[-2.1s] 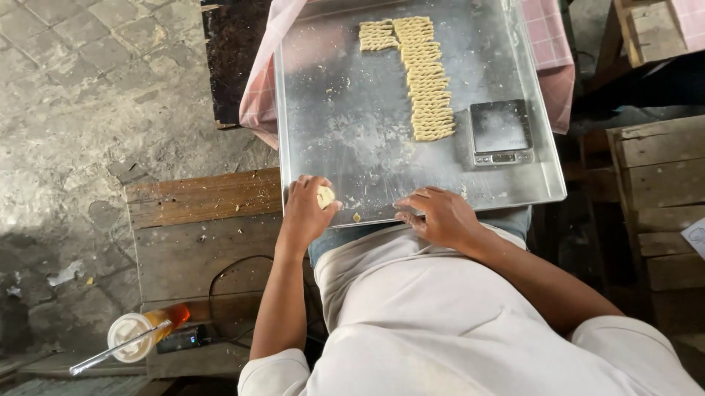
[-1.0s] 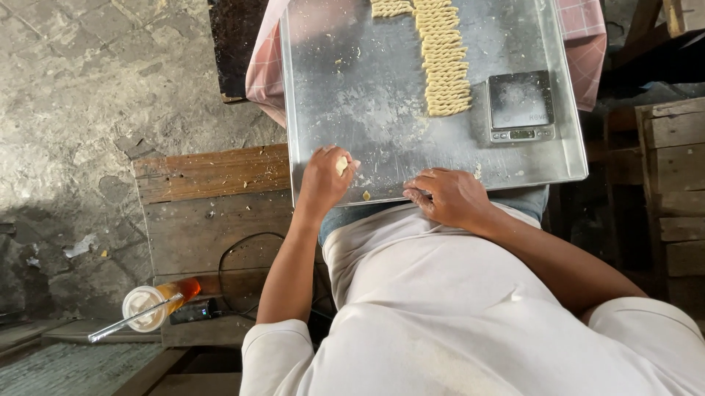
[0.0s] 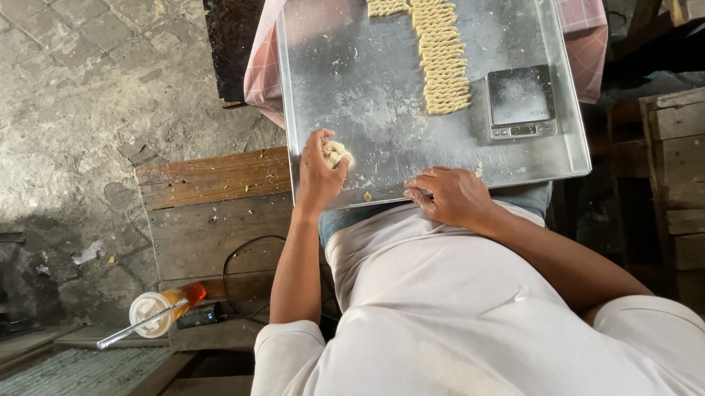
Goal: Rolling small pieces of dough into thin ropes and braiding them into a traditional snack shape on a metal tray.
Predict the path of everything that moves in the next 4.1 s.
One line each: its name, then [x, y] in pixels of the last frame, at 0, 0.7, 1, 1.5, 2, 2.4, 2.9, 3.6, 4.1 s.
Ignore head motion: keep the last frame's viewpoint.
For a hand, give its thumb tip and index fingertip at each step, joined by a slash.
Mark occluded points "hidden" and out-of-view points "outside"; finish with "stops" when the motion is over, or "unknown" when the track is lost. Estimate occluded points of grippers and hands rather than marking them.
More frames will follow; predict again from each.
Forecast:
large lump of pale dough: [336, 155] [340, 157] hidden hidden hidden [334, 154] [342, 158] [325, 161] [318, 147]
left hand: [346, 160]/[333, 137] [352, 171]/[331, 129] [381, 176]/[348, 137] [351, 146]/[345, 148] [328, 119]/[332, 144] [336, 136]/[320, 109] [347, 158]/[344, 141] [321, 156]/[334, 161] [334, 155]/[314, 130]

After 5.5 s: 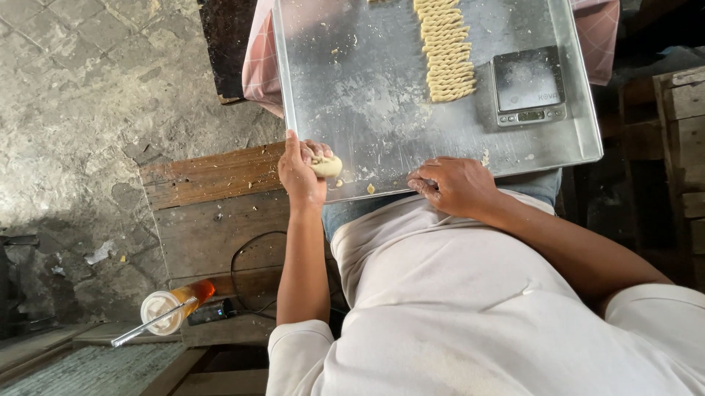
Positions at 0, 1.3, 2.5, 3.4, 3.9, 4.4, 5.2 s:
large lump of pale dough: [325, 165] [388, 153] hidden [335, 158] [336, 130] [338, 106] [341, 154]
left hand: [289, 134]/[307, 150] [392, 163]/[389, 119] [383, 156]/[377, 129] [369, 169]/[343, 138] [363, 105]/[336, 75] [349, 55]/[323, 25] [386, 173]/[357, 140]
right hand: [412, 181]/[417, 184] [398, 130]/[381, 138] [381, 119]/[337, 126] [422, 189]/[414, 163] [416, 190]/[407, 170] [417, 189]/[409, 169] [413, 193]/[416, 174]

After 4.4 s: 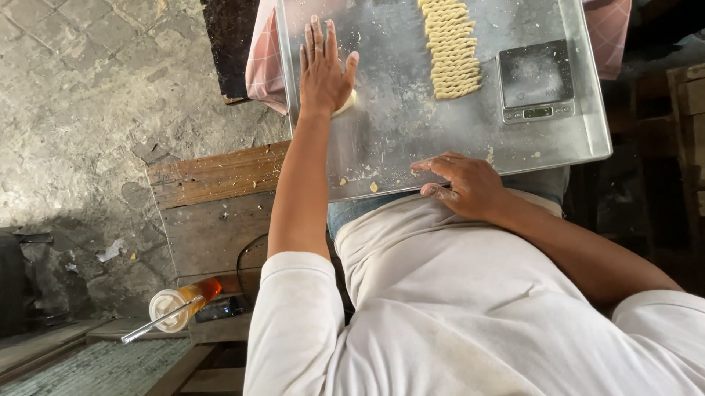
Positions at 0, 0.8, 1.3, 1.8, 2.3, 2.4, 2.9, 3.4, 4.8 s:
large lump of pale dough: [343, 103] [345, 152] [340, 115] [336, 100] [347, 141] [346, 139] [335, 98] [344, 134] [346, 141]
left hand: [353, 52]/[327, 22] [391, 172]/[362, 139] [383, 107]/[357, 72] [366, 60]/[334, 34] [396, 163]/[360, 133] [394, 158]/[359, 129] [368, 60]/[337, 30] [387, 141]/[355, 113] [379, 151]/[345, 126]

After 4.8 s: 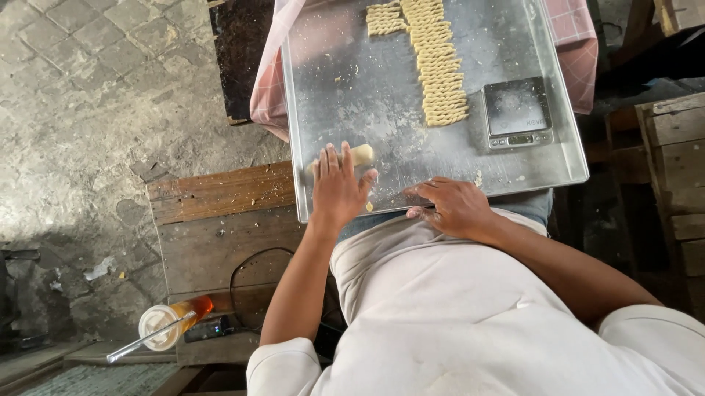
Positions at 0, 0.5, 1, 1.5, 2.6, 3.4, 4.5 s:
large lump of pale dough: [344, 161] [341, 140] [345, 161] [348, 169] [338, 152] stops
left hand: [375, 170]/[343, 147] [363, 133]/[334, 115] [377, 175]/[342, 150] [369, 190]/[344, 163] [342, 156]/[333, 136] stops
right hand: [408, 212]/[414, 196] [410, 214]/[414, 197] [408, 212]/[413, 197] [409, 214]/[415, 197] [405, 212]/[410, 196] [344, 146]/[341, 143] [362, 140]/[362, 136]

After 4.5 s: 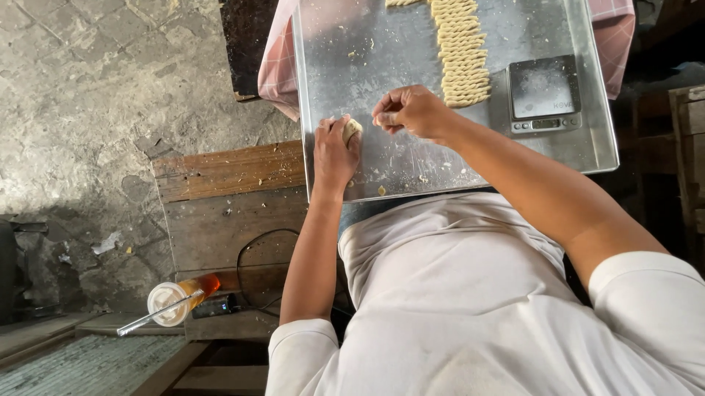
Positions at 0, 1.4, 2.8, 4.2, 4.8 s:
large lump of pale dough: [349, 134] [350, 133] [353, 131] [342, 149] [342, 149]
small piece of pale dough: [378, 120] [501, 115] [543, 82] [438, 159] [438, 162]
left hand: [355, 136]/[346, 118] [354, 135]/[344, 117] [350, 129]/[346, 118] [441, 166]/[439, 162] [440, 167]/[437, 163]
right hand: [377, 121]/[377, 116] [499, 116]/[491, 114] [554, 78]/[542, 81] [443, 160]/[439, 159] [440, 166]/[440, 158]

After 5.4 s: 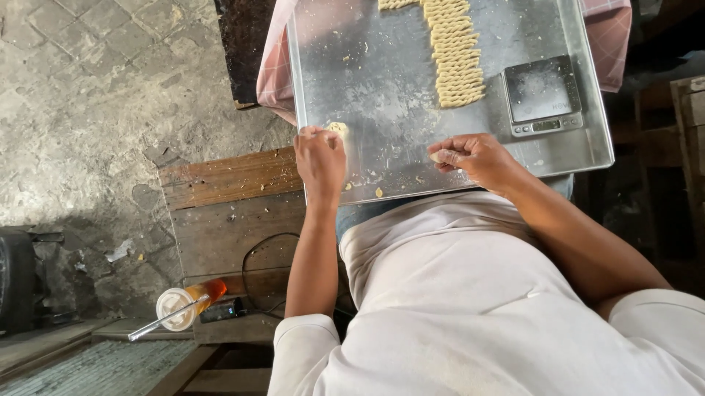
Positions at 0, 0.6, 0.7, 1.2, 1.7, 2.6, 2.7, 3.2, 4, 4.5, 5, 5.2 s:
large lump of pale dough: [336, 148] [337, 152] [337, 153] [337, 147] [335, 131] [337, 127] [335, 126] hidden hidden hidden hidden hidden
left hand: [334, 142]/[336, 140] [334, 136]/[341, 129] [337, 138]/[343, 130] [336, 133]/[338, 124] [348, 129]/[342, 125] [335, 129]/[344, 126] [334, 131]/[342, 129] [336, 130]/[342, 133] [346, 124]/[342, 130] stops
right hand: [440, 155]/[434, 152] [440, 157]/[435, 149] [438, 161]/[434, 151] [425, 159]/[423, 153] [367, 132]/[377, 89] [354, 115]/[369, 68] [351, 106]/[365, 58] [370, 148]/[376, 100] [351, 117]/[356, 71] [360, 132]/[357, 86] [361, 157]/[362, 107] [361, 160]/[362, 105]

